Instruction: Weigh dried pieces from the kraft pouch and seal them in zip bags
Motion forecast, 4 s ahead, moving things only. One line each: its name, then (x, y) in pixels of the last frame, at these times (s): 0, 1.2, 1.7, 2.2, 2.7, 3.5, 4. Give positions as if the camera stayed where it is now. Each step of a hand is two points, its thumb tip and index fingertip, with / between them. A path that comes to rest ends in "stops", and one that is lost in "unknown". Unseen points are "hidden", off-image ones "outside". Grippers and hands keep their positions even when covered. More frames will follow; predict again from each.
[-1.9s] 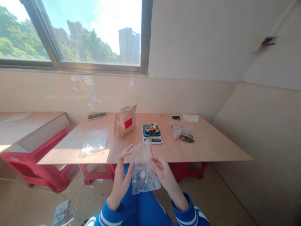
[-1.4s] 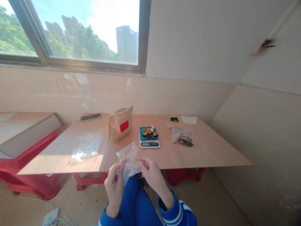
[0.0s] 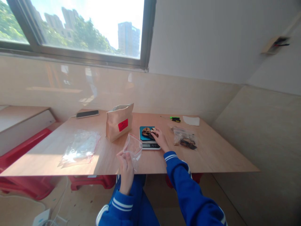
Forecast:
clear zip bag: (132, 151) hidden (128, 147) (131, 149) (137, 154) (150, 166) (153, 165)
portion of dried brown pieces: (148, 132) (146, 132) (151, 132) (158, 124) (138, 156) (152, 170) (157, 168)
right hand: (151, 132)/(150, 132) (142, 131)/(141, 125) (148, 134)/(147, 129) (158, 122)/(157, 117) (151, 134)/(146, 129) (164, 151)/(161, 156) (172, 151)/(168, 158)

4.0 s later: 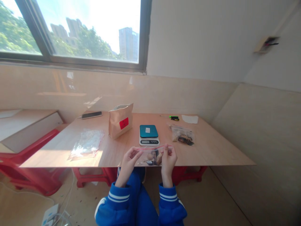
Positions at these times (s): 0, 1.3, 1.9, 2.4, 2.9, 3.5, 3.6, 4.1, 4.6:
clear zip bag: (150, 156) (145, 155) (147, 156) (147, 157) (145, 157) stops
portion of dried brown pieces: (153, 158) (147, 157) (149, 158) (148, 159) (146, 159) (145, 158) stops
left hand: (143, 152)/(143, 152) (128, 146)/(130, 147) (131, 149)/(131, 149) (130, 149)/(130, 149) (130, 147)/(131, 147) (130, 148)/(129, 149) (130, 148)/(129, 149) (130, 147)/(131, 147) (132, 148)/(131, 150)
right hand: (167, 144)/(165, 151) (162, 145)/(158, 147) (168, 145)/(161, 148) (166, 146)/(163, 148) (160, 146)/(157, 148) (158, 147)/(157, 148) (159, 147)/(158, 148) (160, 145)/(158, 146) (156, 147)/(155, 146)

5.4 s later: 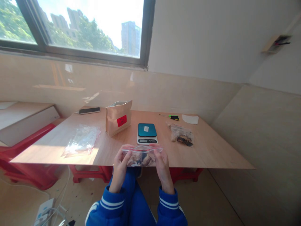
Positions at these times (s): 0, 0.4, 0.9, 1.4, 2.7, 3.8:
clear zip bag: (142, 158) (142, 158) (143, 159) (144, 163) (144, 163) (141, 160)
portion of dried brown pieces: (142, 159) (142, 159) (144, 161) (145, 165) (146, 166) (142, 163)
left hand: (130, 150)/(132, 149) (131, 151)/(131, 150) (133, 151)/(132, 152) (134, 154)/(135, 153) (140, 155)/(141, 156) (142, 152)/(142, 153)
right hand: (154, 149)/(150, 145) (151, 151)/(150, 149) (153, 149)/(152, 150) (152, 157)/(150, 153) (147, 154)/(146, 154) (142, 151)/(143, 154)

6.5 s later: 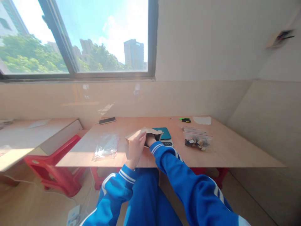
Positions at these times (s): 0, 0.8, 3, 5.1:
portion of dried brown pieces: hidden (149, 132) (161, 132) (161, 132)
left hand: (145, 135)/(148, 132) (142, 126)/(144, 127) (139, 133)/(140, 130) (137, 134)/(138, 131)
right hand: (139, 135)/(137, 136) (149, 133)/(146, 134) (138, 141)/(137, 141) unknown

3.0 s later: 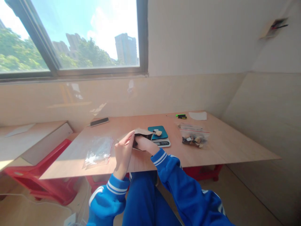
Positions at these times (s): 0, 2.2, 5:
kraft pouch with red label: (140, 136) (135, 136) (129, 134)
left hand: (133, 136)/(134, 132) (130, 137)/(132, 133) (126, 137)/(125, 134)

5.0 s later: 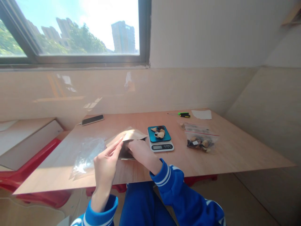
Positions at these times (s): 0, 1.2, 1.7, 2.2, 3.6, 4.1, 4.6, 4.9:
kraft pouch with red label: (126, 140) (128, 142) (127, 141) (126, 141) (128, 141) (126, 139) (121, 130) (119, 123)
left hand: (121, 145)/(121, 140) (121, 145)/(121, 141) (126, 149)/(125, 143) (125, 148)/(124, 143) (122, 147)/(121, 143) (117, 155)/(121, 146) (113, 138)/(110, 134) (112, 124)/(108, 123)
right hand: (128, 148)/(124, 152) (169, 137)/(165, 135) (131, 151)/(124, 150) unknown

